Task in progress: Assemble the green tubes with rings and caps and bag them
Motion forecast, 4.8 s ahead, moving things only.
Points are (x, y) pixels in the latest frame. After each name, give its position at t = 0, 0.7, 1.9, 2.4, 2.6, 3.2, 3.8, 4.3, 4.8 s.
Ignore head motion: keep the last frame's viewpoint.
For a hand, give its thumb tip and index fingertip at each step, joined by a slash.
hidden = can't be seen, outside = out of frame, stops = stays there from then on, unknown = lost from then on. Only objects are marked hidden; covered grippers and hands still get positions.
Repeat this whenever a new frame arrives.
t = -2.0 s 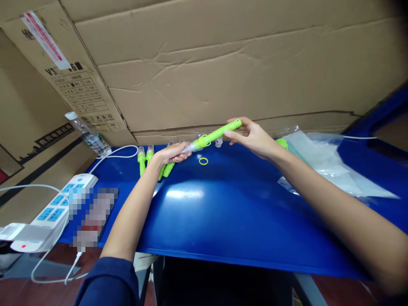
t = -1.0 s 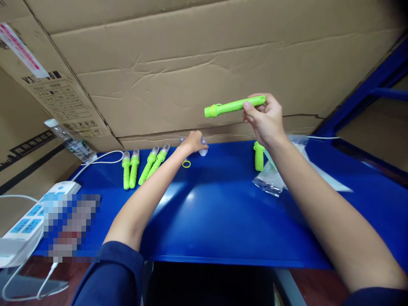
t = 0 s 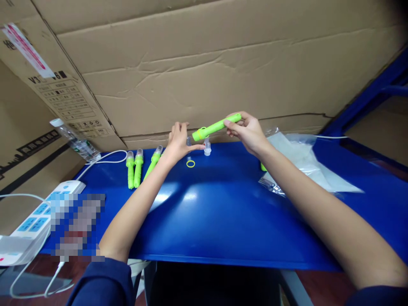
green tube: (217, 127) (210, 137) (203, 158) (205, 164) (205, 169) (211, 171) (211, 162) (213, 161) (208, 167)
yellow ring: (200, 134) (196, 144) (190, 158) (192, 166) (194, 174) (201, 178) (199, 166) (200, 166) (202, 169)
left hand: (202, 148)/(191, 127) (200, 150)/(200, 141) (195, 168)/(190, 154) (198, 174)/(188, 162) (201, 187)/(190, 169) (199, 173)/(195, 174) (194, 157)/(198, 161) (198, 165)/(197, 164) (196, 171)/(196, 169)
right hand: (222, 121)/(228, 120) (215, 130)/(220, 131) (208, 159)/(210, 157) (210, 164)/(211, 159) (211, 167)/(210, 162) (215, 165)/(214, 164) (216, 157)/(215, 157) (217, 158)/(217, 157) (217, 162)/(213, 161)

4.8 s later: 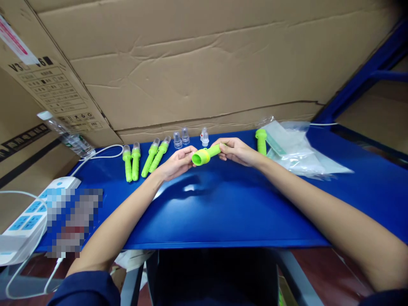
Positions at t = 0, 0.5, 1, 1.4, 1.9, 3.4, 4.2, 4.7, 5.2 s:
green tube: (209, 153) (215, 146) (248, 124) (249, 134) (252, 141) stops
green tube: (158, 157) (158, 157) (158, 157) (163, 164) (170, 173) (210, 132) (249, 126) (245, 129) (238, 134)
clear plastic cap: (167, 140) (167, 140) (167, 140) hidden hidden (171, 159) (196, 138) (188, 129) (184, 140)
white plastic insert: hidden hidden hidden hidden hidden (178, 154) (197, 143) (197, 139) (197, 139)
yellow ring: (202, 156) (194, 153) (189, 156) stops
yellow ring: hidden hidden hidden hidden hidden (191, 142) (219, 132) (215, 136) (212, 141)
left hand: (196, 157)/(196, 157) (195, 149)/(191, 156) (185, 152)/(184, 155) (171, 147)/(168, 144) (161, 153)/(160, 147) (177, 144)/(185, 160) (194, 144)/(197, 135) (187, 135)/(188, 126) (183, 143)/(182, 131)
right hand: (218, 148)/(213, 149) (220, 142)/(219, 145) (249, 124)/(252, 124) (247, 141)/(252, 137) (218, 147)/(226, 147) (213, 131)/(215, 124) (248, 128)/(251, 121) (245, 131)/(247, 125) (238, 137)/(242, 130)

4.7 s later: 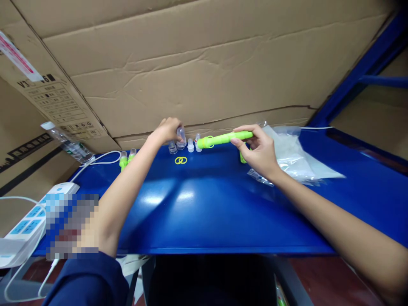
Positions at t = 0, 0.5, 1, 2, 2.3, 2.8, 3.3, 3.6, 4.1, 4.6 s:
green tube: (224, 139) (220, 143) (209, 152) (198, 163) (197, 160) (196, 162) (197, 167) (195, 163) (193, 163) (194, 167)
clear plastic cap: (181, 135) (178, 146) (173, 145) stops
yellow ring: (204, 143) (202, 147) (194, 156) (188, 153) (183, 155) (182, 162) (185, 168) (184, 163) (182, 164) (182, 166)
left hand: (181, 142)/(182, 132) (178, 148)/(177, 138) (203, 162)/(199, 158) (185, 156)/(184, 159) (180, 159)/(179, 161) (186, 168)/(182, 158) (189, 176)/(195, 158) (185, 165)/(191, 155) (192, 170)/(189, 160) (180, 160)/(184, 162)
right hand: (230, 139)/(234, 133) (225, 144)/(229, 137) (217, 149)/(220, 145) (198, 172)/(207, 168) (201, 167)/(209, 165) (206, 167)/(214, 162) (212, 163)/(216, 162) (211, 160)/(216, 161) (208, 159)/(214, 162) (206, 163)/(213, 167)

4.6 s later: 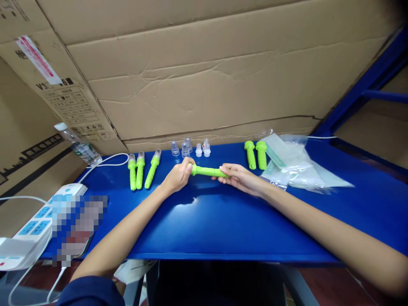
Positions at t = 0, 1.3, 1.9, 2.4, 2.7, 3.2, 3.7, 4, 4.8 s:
green tube: (210, 172) (240, 153) stops
green tube: (152, 172) hidden (193, 163) (201, 160) (210, 149) (238, 135) (244, 132) (246, 132) (215, 159)
clear plastic cap: (157, 154) hidden (163, 154) (174, 165) (179, 164) (199, 158) (203, 147) (172, 137) (177, 143)
white plastic insert: hidden hidden hidden hidden (184, 161) (204, 163) (206, 154) stops
yellow ring: hidden hidden (177, 158) (184, 163) (191, 157) (221, 135) (224, 132) (227, 130) (199, 161)
left hand: (192, 164)/(195, 167) (162, 159)/(157, 154) (176, 152)/(169, 152) (178, 153)/(175, 170) (179, 153)/(179, 170) (205, 157)/(198, 158) (206, 149)/(203, 142) (178, 142)/(171, 132) (209, 167)/(203, 158)
right hand: (218, 168)/(224, 172) (243, 160)/(245, 156) (199, 159)/(199, 174) (210, 155)/(212, 154) (217, 151)/(220, 144) (248, 135)/(250, 132) (254, 133)/(257, 130) (256, 131)/(260, 130) (224, 156)/(224, 154)

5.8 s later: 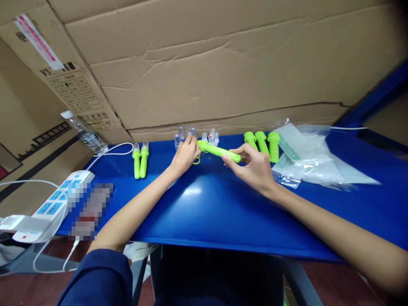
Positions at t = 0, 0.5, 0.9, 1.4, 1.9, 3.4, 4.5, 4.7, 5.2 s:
green tube: (219, 151) (219, 150) (251, 132) (242, 144) (228, 149) (231, 153) stops
green tube: (143, 162) (143, 162) (143, 162) (153, 165) (162, 168) (224, 146) (247, 130) (243, 133) (222, 148)
clear plastic cap: (145, 145) (145, 145) (145, 145) (156, 146) (167, 146) (184, 154) (164, 127) (167, 139) (171, 141)
white plastic insert: hidden hidden hidden hidden hidden (192, 153) (212, 149) stops
yellow ring: (201, 145) (196, 151) (189, 153) (190, 158) stops
yellow ring: hidden hidden hidden hidden hidden (207, 149) (223, 130) (220, 135) (203, 150)
left hand: (197, 147)/(198, 147) (194, 151)/(193, 155) (187, 152)/(186, 157) (156, 149)/(148, 143) (170, 146)/(167, 141) (186, 143)/(192, 153) (169, 127)/(159, 115) (169, 141)/(166, 130) (209, 157)/(203, 149)
right hand: (221, 158)/(231, 156) (229, 152)/(233, 149) (252, 133)/(262, 134) (241, 152)/(244, 147) (219, 153)/(224, 161) (235, 145)/(237, 139) (253, 131)/(257, 126) (249, 134)/(252, 129) (230, 147)/(233, 141)

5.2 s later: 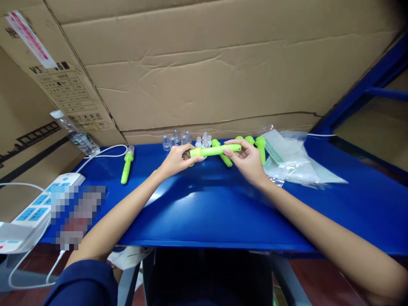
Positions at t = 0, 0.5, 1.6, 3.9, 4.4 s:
green tube: (215, 150) (210, 157) (220, 153) (238, 151) (238, 151)
green tube with clear cap: (127, 165) (127, 165) (127, 165) (139, 170) (139, 166)
yellow ring: (197, 153) (195, 159) (191, 159) (178, 157) (178, 157)
left hand: (203, 159)/(197, 152) (194, 164)/(193, 161) (187, 159)/(186, 162) (147, 158)/(140, 157) (149, 157)/(142, 155)
right hand: (222, 150)/(225, 144) (216, 157)/(219, 152) (229, 154)/(235, 150) unknown

